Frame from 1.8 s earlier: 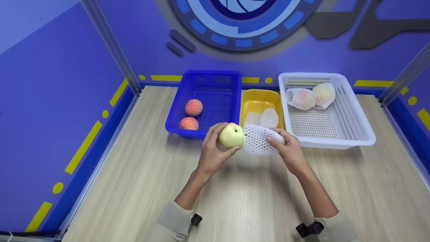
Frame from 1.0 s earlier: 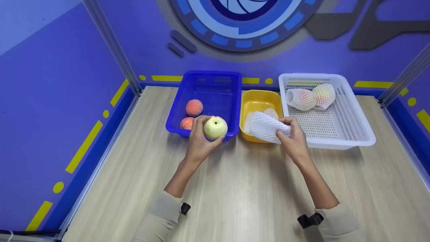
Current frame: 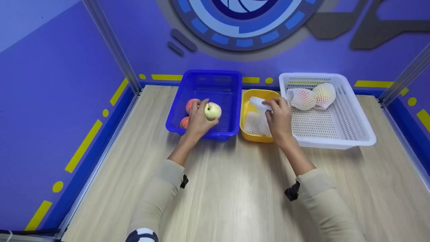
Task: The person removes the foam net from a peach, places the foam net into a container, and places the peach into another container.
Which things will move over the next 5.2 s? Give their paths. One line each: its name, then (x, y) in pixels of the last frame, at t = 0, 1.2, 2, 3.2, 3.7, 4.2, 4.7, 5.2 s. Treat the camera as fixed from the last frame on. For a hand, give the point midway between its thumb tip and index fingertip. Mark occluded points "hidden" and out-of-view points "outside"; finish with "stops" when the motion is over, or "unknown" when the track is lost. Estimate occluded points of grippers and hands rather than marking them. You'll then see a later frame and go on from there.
pale yellow-pink peach: (212, 112) (214, 122) hidden (213, 126) stops
white foam net: (260, 111) (257, 119) (253, 118) stops
left hand: (216, 112) (218, 122) (225, 119) (279, 139) (288, 132) (294, 130) stops
right hand: (269, 109) (252, 131) (281, 121) (319, 114) (316, 109) (310, 106) (304, 100) (306, 103)

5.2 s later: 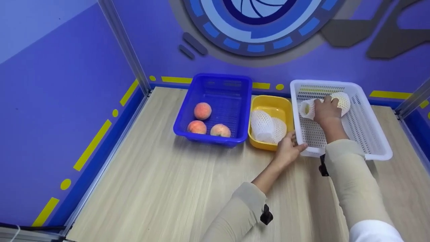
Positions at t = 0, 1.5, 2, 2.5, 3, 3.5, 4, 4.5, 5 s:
yellow peach: (313, 109) (316, 133) (318, 129) (329, 119) (331, 128) (324, 140) (303, 151) (282, 156) (271, 165)
white foam net: (309, 109) (313, 131) (315, 127) (328, 118) (331, 126) (325, 139) (303, 149) (282, 154) (271, 163)
left hand: (304, 140) (304, 140) (304, 139) (304, 139) (305, 140) (293, 139) (276, 147) (262, 148) (248, 155)
right hand: (318, 112) (310, 133) (315, 129) (325, 123) (327, 129) (319, 140) (303, 151) (284, 156) (273, 164)

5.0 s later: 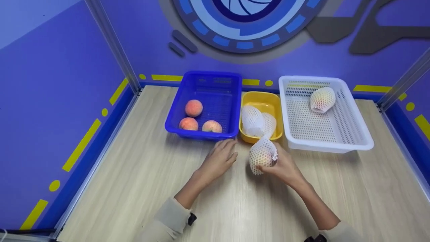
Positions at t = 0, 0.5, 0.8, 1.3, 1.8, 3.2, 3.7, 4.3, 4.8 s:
yellow peach: (262, 158) (253, 162) (253, 163) (244, 165) (244, 165) (244, 165) (244, 162) (249, 167) (249, 169)
white foam net: (262, 156) (253, 160) (253, 162) (242, 164) (242, 164) (242, 164) (243, 161) (247, 168) (247, 168)
left hand: (239, 149) (231, 152) (231, 153) (230, 154) (224, 156) (213, 158) (216, 158) unknown
right hand: (264, 157) (255, 161) (255, 163) (262, 166) (262, 165) (229, 175) (240, 175) (246, 168) (247, 172)

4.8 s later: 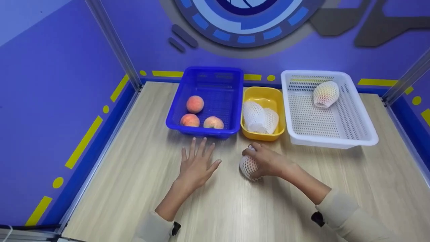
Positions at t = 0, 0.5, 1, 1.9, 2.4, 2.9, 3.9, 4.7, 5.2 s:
yellow peach: (251, 165) (255, 153) (252, 148) (249, 155) (243, 148) (233, 145) (212, 127) (209, 112) (212, 102)
white foam net: (249, 165) (255, 152) (252, 146) (252, 151) (251, 148) (255, 147) (267, 144) (271, 105) (256, 111)
right hand: (249, 168) (253, 149) (255, 140) (254, 143) (258, 142) (262, 145) (279, 141) (284, 107) (261, 109)

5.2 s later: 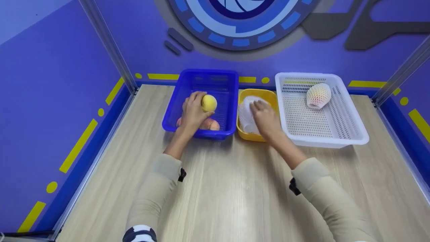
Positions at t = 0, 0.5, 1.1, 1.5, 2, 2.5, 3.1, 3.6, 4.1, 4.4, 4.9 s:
yellow peach: (208, 104) (210, 101) (212, 109) (214, 111) (211, 110) stops
white foam net: (252, 113) (253, 116) (254, 119) (254, 119) (255, 119) (256, 115) (262, 116) stops
left hand: (213, 106) (215, 103) (216, 110) (219, 111) (216, 111) (224, 106) (236, 120) (237, 129) (242, 137) (248, 140) (257, 144)

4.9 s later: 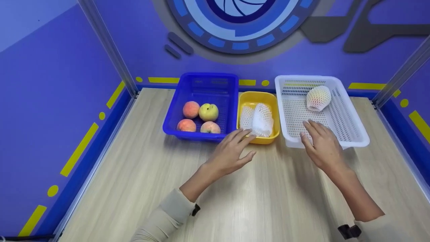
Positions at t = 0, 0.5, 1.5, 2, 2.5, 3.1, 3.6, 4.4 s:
peach wrapped in foam net: (318, 98) (318, 98) (318, 98) (318, 98) (318, 98) (318, 98) (317, 97) (310, 101)
left hand: (257, 146) (274, 147) (287, 132) stops
right hand: (304, 131) (314, 126) (322, 124) (323, 121) (325, 113) (323, 105) (327, 101) (316, 106)

